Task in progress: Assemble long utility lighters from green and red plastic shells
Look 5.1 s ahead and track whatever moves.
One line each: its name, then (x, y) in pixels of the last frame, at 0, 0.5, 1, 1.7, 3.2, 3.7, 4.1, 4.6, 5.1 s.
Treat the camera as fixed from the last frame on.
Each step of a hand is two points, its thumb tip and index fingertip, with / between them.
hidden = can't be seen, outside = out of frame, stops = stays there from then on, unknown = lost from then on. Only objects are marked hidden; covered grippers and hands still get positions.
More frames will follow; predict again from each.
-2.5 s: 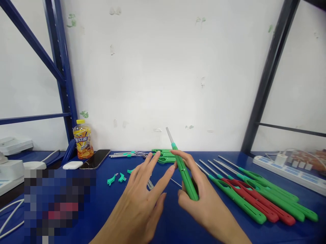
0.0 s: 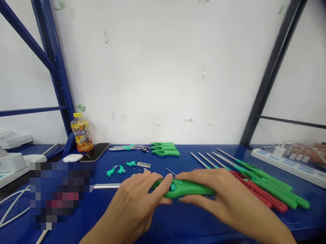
green long utility lighter: (171, 188) (174, 185) (177, 199) (163, 207) (166, 209) stops
small screwdriver with red and purple handle: (174, 174) (174, 174) (174, 174) (182, 182) (184, 176) (185, 160) (189, 157) (193, 162) (191, 162)
left hand: (166, 195)/(172, 179) (164, 189)/(175, 176) (158, 208)/(179, 195) (150, 207)/(155, 214) (141, 167)/(138, 170) (146, 179)/(141, 186) (156, 173)/(154, 177) (164, 171)/(161, 170) (161, 167)/(157, 168)
right hand: (180, 201)/(172, 186) (189, 190)/(178, 179) (198, 206)/(184, 196) (189, 184)/(187, 183) (182, 172)/(184, 176) (182, 153)/(182, 157) (186, 151)/(183, 153) (192, 154)/(187, 153) (193, 152)/(188, 150)

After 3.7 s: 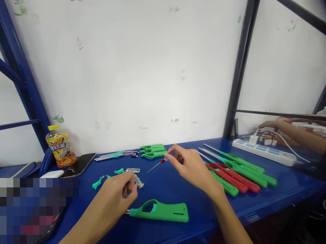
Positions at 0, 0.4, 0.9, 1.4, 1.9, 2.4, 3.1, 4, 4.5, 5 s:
small screwdriver with red and purple handle: (162, 161) (162, 159) (161, 163) (162, 164) (160, 165) (158, 167) (157, 167) (154, 170) (155, 168) (162, 166)
left hand: (133, 186)/(128, 194) (143, 178)/(141, 183) (148, 175)/(148, 174) (145, 172)/(143, 172) (146, 171)/(143, 172) (146, 171)/(143, 171) (148, 173)/(143, 171) (148, 172)/(146, 173) (149, 173)/(151, 177) (159, 184)/(154, 180)
right hand: (166, 155)/(168, 158) (168, 152)/(167, 154) (172, 154)/(169, 153) (173, 153)/(170, 151) (173, 154)/(170, 153) (172, 156)/(169, 154) (172, 156)/(169, 154) (172, 157)/(170, 155) (173, 157)/(170, 154) (175, 153)/(170, 146)

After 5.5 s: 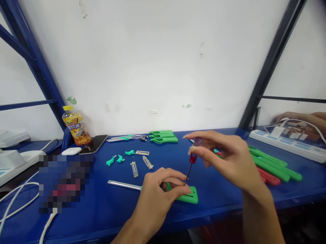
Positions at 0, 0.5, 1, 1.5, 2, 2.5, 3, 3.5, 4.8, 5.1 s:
green long utility lighter: (167, 190) (158, 189) (156, 192) (156, 192) (149, 185) stops
small screwdriver with red and purple handle: (193, 160) (200, 169) (199, 170) (199, 172) (186, 161) (181, 162) (183, 162) (182, 161) (183, 159) (185, 163)
left hand: (192, 186)/(188, 183) (198, 190)/(201, 189) (195, 188)/(197, 189) (196, 193)/(198, 188) (174, 186)/(180, 177) stops
right hand: (190, 148)/(185, 140) (195, 160)/(191, 158) (195, 162)/(189, 161) (193, 164)/(193, 165) (179, 153)/(183, 159) (180, 144)/(179, 160) (177, 146)/(183, 159) (179, 145)/(178, 159) (178, 142)/(186, 151) (178, 153)/(182, 152)

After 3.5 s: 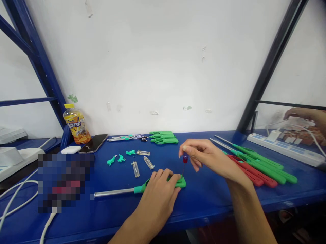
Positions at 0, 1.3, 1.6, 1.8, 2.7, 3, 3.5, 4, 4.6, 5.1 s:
right hand: (182, 146)/(181, 159) (181, 143)/(188, 152) (181, 153)/(184, 153) (185, 142)/(180, 154) (179, 148)/(192, 152) (183, 145)/(179, 155) (179, 156)/(192, 154) (182, 150)/(181, 158) (178, 154)/(190, 152) (180, 151)/(192, 153)

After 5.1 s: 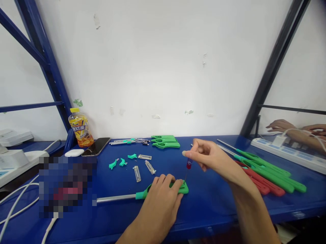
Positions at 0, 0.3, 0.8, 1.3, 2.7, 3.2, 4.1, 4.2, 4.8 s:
green long utility lighter: (151, 191) (151, 191) (151, 191) (151, 192) (180, 192) (195, 175) (182, 167) (181, 167) (177, 171)
small screwdriver with red and purple handle: (188, 167) (188, 168) (189, 169) (189, 167) (170, 162) stops
right hand: (182, 156)/(195, 158) (187, 152)/(182, 162) (182, 159)/(191, 160) (180, 158)/(197, 158) (173, 182)/(160, 171) (185, 162)/(178, 156) (175, 155)/(180, 151) (174, 154)/(180, 153) (171, 156)/(180, 163)

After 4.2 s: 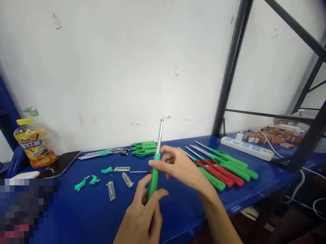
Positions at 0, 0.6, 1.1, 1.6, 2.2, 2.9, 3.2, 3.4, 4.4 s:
green long utility lighter: (154, 178) (150, 182) (152, 183) (152, 183) (160, 184) (190, 182) (191, 182) (188, 183) (189, 178)
left hand: (153, 202)/(167, 194) (150, 207)/(162, 200) (149, 206)/(156, 214) (150, 208)/(157, 215) (165, 214)/(173, 198) (169, 220)/(178, 205) (168, 220)/(176, 209) (168, 219)/(176, 210) (184, 228)/(185, 214)
right hand: (147, 165)/(156, 162) (146, 166)/(157, 172) (146, 169)/(162, 175) (146, 169)/(162, 175) (159, 168)/(157, 172) (178, 163)/(179, 164) (179, 167)/(182, 164) (178, 174)/(179, 164) (177, 152)/(177, 154)

